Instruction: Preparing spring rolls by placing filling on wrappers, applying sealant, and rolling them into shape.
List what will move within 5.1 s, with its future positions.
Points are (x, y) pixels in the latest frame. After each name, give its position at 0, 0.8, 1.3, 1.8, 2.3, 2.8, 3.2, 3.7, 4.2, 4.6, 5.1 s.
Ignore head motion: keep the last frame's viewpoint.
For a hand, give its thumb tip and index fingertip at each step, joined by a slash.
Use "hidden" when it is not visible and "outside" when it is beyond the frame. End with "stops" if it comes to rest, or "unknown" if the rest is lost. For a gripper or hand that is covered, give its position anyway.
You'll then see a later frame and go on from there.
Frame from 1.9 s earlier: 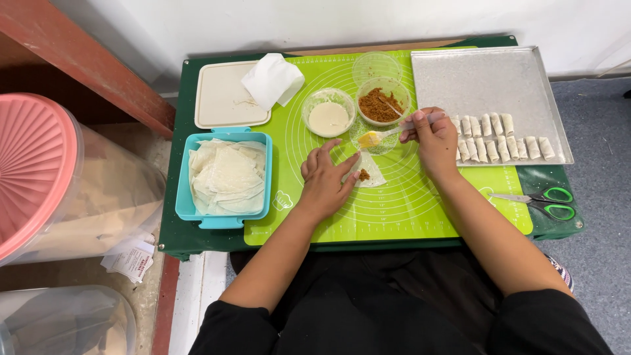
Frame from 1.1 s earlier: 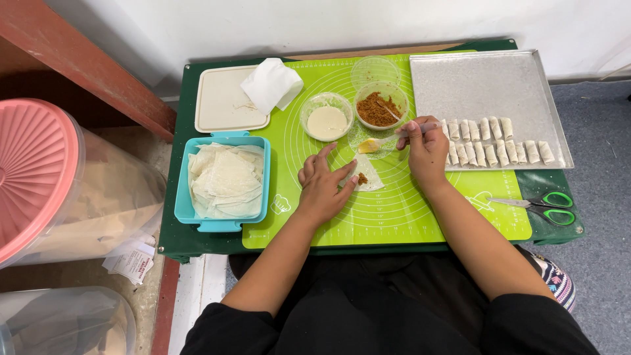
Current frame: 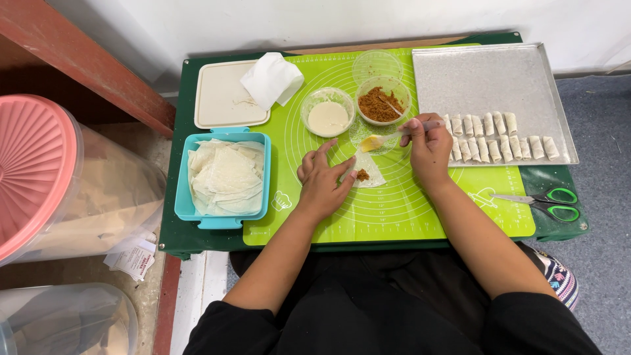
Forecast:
pastry brush with yellow bristles and clear handle: (397, 134) (396, 137) (398, 137) (397, 138) (390, 143) (393, 140) (396, 139) (398, 138) (411, 120) (359, 112) (364, 115)
left hand: (352, 174)/(353, 163) (351, 174)/(354, 163) (350, 175)/(353, 163) (351, 174)/(354, 163) (351, 174)/(353, 163) (350, 175)/(353, 163) (350, 174)/(352, 164) (349, 174)/(352, 164) (348, 174)/(350, 165) (330, 159)/(335, 153) (335, 180)/(330, 179)
right hand: (419, 118)/(411, 127) (414, 123)/(406, 133) (418, 123)/(409, 133) (418, 127)/(408, 134) (404, 130)/(398, 139) (409, 127)/(403, 137) (413, 126)/(405, 135) (419, 128)/(409, 135) (441, 114)/(430, 119) (368, 125)/(366, 105) (398, 167)/(397, 161)

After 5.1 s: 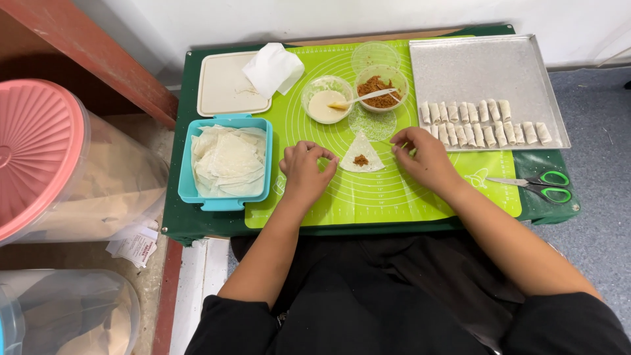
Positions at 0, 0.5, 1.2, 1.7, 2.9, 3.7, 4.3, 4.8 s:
left hand: (335, 162)/(330, 161) (334, 160)/(330, 160) (339, 160)/(335, 156) (338, 159)/(335, 157) (344, 166)/(335, 165) (345, 166)/(337, 165) (350, 167)/(343, 167) (353, 166)/(345, 166)
right hand: (396, 148)/(396, 142) (444, 134)/(438, 129) (502, 218)/(501, 213) (514, 208)/(515, 217) (381, 165)/(389, 164) (383, 162)/(389, 165) (379, 166)/(388, 163) (377, 164)/(381, 157)

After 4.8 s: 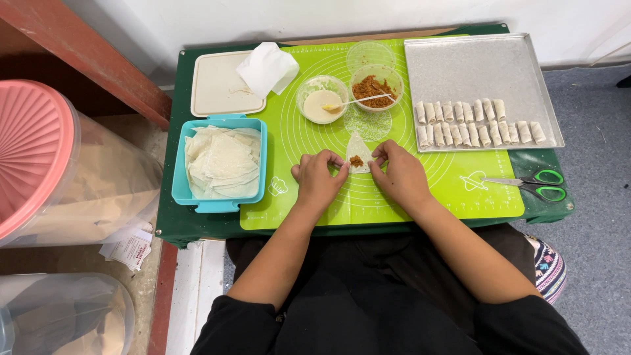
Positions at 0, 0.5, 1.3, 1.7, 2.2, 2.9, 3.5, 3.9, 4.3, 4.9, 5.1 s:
right hand: (372, 165)/(377, 157) (361, 169)/(364, 159) (355, 169)/(356, 162) (354, 170)/(356, 163) (356, 171)/(358, 163) (367, 174)/(359, 170) (368, 176)/(359, 170) (365, 175)/(360, 171) (361, 175)/(360, 171) stops

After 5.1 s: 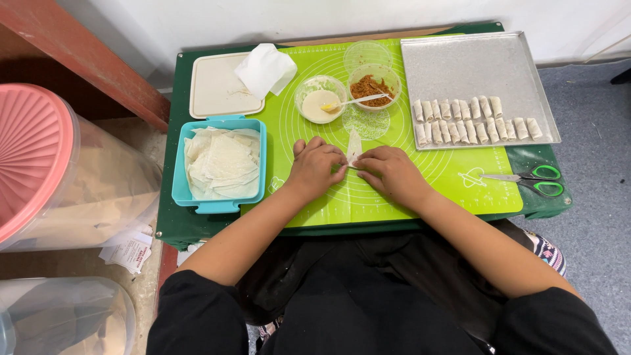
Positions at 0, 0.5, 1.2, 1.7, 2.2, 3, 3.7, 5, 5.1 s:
right hand: (359, 172)/(358, 168) (359, 168)/(357, 164) (360, 167)/(359, 164) (360, 161)/(359, 158) (361, 163)/(359, 161) (361, 164)/(363, 162) (361, 155)/(364, 154) stops

